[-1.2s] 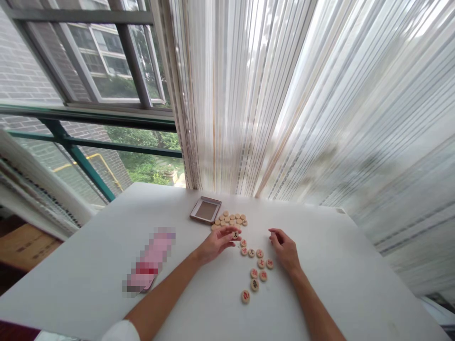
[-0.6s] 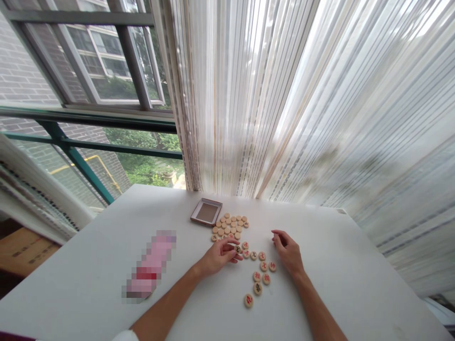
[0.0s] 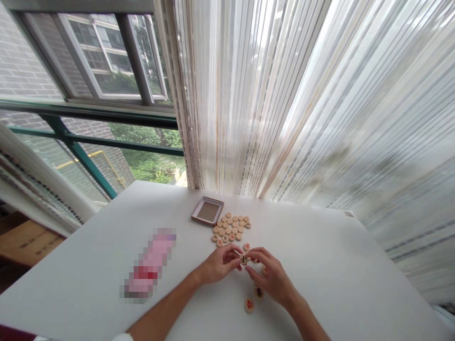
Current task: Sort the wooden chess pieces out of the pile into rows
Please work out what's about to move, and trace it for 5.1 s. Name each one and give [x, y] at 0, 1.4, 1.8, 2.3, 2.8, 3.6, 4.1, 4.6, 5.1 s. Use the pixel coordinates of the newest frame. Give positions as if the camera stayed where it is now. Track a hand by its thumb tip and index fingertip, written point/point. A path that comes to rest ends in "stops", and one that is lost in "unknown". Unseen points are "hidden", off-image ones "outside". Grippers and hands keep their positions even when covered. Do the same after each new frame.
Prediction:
round wooden chess piece with black character: [243, 260] [247, 265] [242, 259] [240, 253] [246, 265] [246, 269] [247, 262] [248, 260] [246, 268]
left hand: [242, 262]/[244, 255] [245, 272]/[249, 260] [247, 266]/[248, 260] [242, 255]/[249, 256] [247, 269]/[249, 273] [246, 262]/[248, 269] [245, 264]/[249, 259] [247, 268]/[248, 258] [248, 276]/[251, 268]
right hand: [251, 267]/[246, 258] [254, 262]/[249, 263] [249, 263]/[245, 260] [268, 252]/[265, 248] [249, 271]/[244, 262] [247, 273]/[244, 266] [249, 269]/[245, 259] [252, 266]/[247, 257] [249, 267]/[249, 269]

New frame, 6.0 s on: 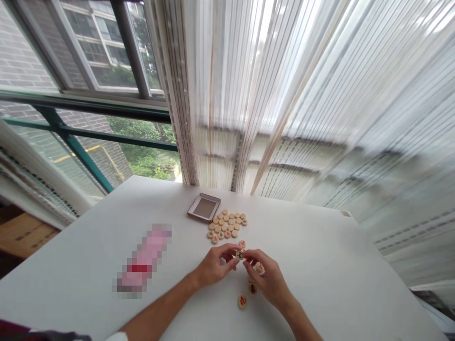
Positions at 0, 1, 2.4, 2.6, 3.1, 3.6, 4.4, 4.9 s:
round wooden chess piece with black character: [240, 254] [239, 260] [265, 244] [261, 247] [260, 234] [253, 242] [250, 246] [249, 245]
left hand: [240, 260]/[243, 250] [242, 261]/[242, 262] [239, 259]/[242, 258] [240, 260]/[242, 260] [240, 261]/[242, 261] [240, 260]/[242, 260] [237, 254]/[239, 258] [230, 256]/[243, 246]
right hand: [248, 262]/[244, 255] [241, 266]/[238, 262] [263, 247]/[264, 240] [258, 247]/[262, 244] [261, 229]/[257, 228] [252, 238]/[251, 238] stops

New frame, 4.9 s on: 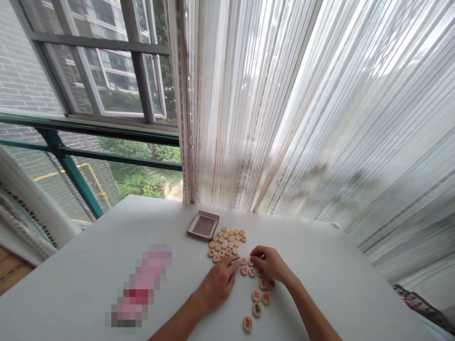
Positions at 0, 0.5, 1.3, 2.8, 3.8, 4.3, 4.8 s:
left hand: [232, 275]/[245, 263] [232, 277]/[246, 262] [233, 267]/[241, 260] [240, 241]/[242, 238] [229, 242]/[231, 237] [237, 251]/[239, 249] [241, 244]/[241, 239]
right hand: [253, 257]/[251, 258] [258, 257]/[255, 258] [272, 248]/[269, 249] [270, 249]/[267, 249] stops

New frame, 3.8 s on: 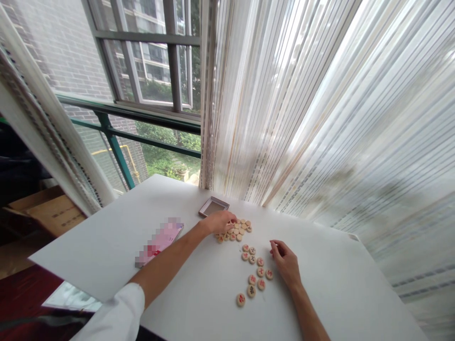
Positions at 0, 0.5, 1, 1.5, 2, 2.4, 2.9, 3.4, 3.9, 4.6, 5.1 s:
round wooden chess piece with black character: hidden hidden hidden hidden [233, 226] [233, 227] [234, 243] [238, 253] [243, 255] [248, 255] [244, 258]
left hand: [234, 228]/[237, 224] [241, 238]/[243, 236] [245, 233]/[246, 228] [246, 226]/[250, 224] [236, 228]/[238, 224] [233, 235]/[235, 226] [234, 251]/[237, 240] [236, 263]/[240, 252] [243, 265]/[245, 252] [249, 263]/[251, 255] [245, 264]/[247, 253]
right hand: [273, 244]/[270, 244] [272, 244]/[270, 244] [272, 244]/[269, 244] [272, 244]/[269, 244] [272, 244]/[269, 244] [272, 244]/[269, 244] [271, 244]/[269, 244] [269, 247]/[266, 244] [247, 263]/[245, 257] [249, 261]/[250, 257] [250, 258]/[245, 255]

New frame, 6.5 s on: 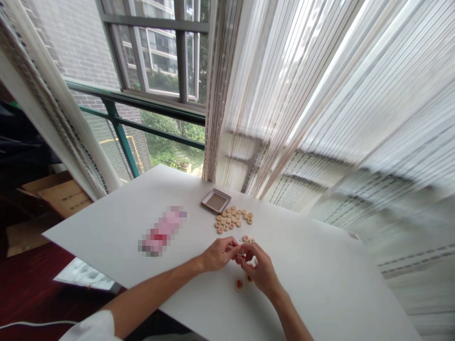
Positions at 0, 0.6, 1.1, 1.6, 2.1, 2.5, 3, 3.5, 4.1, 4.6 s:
round wooden chess piece with black character: [240, 250] [242, 249] [253, 246] [256, 247] [255, 241] [252, 242] [249, 247] [248, 244] [248, 247] [247, 253]
left hand: [242, 249]/[242, 252] [239, 252]/[241, 247] [254, 253]/[254, 244] [256, 255]/[258, 246] [257, 250]/[256, 241] [254, 245]/[253, 241] [253, 241]/[250, 242] [248, 244]/[252, 242] [250, 253]/[250, 245] [248, 262]/[250, 253]
right hand: [241, 257]/[239, 253] [242, 256]/[241, 250] [254, 250]/[252, 245] [261, 246]/[257, 247] [260, 248]/[257, 240] [257, 249]/[254, 242] [253, 250]/[251, 243] [253, 250]/[250, 244] [251, 252]/[250, 246] [249, 254]/[251, 255]

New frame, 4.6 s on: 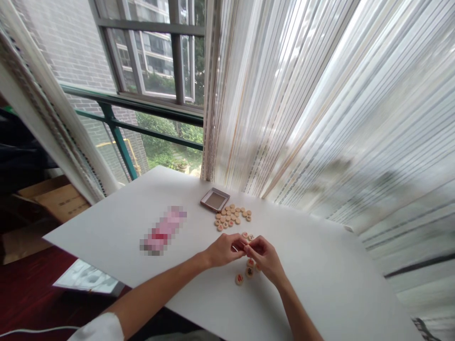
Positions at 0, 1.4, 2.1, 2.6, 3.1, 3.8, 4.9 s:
round wooden chess piece with black character: [246, 248] [232, 264] stops
left hand: [248, 256]/[249, 247] [231, 270]/[232, 262] [230, 271]/[233, 263] [230, 270]/[232, 262] [231, 270]/[233, 259] [237, 227]/[239, 219] [240, 224]/[248, 222]
right hand: [248, 248]/[250, 250] [279, 233]/[278, 233] [279, 233]/[279, 233] [279, 233]/[278, 233] [278, 233]/[278, 233] [277, 233]/[276, 233] [276, 233]/[274, 234]

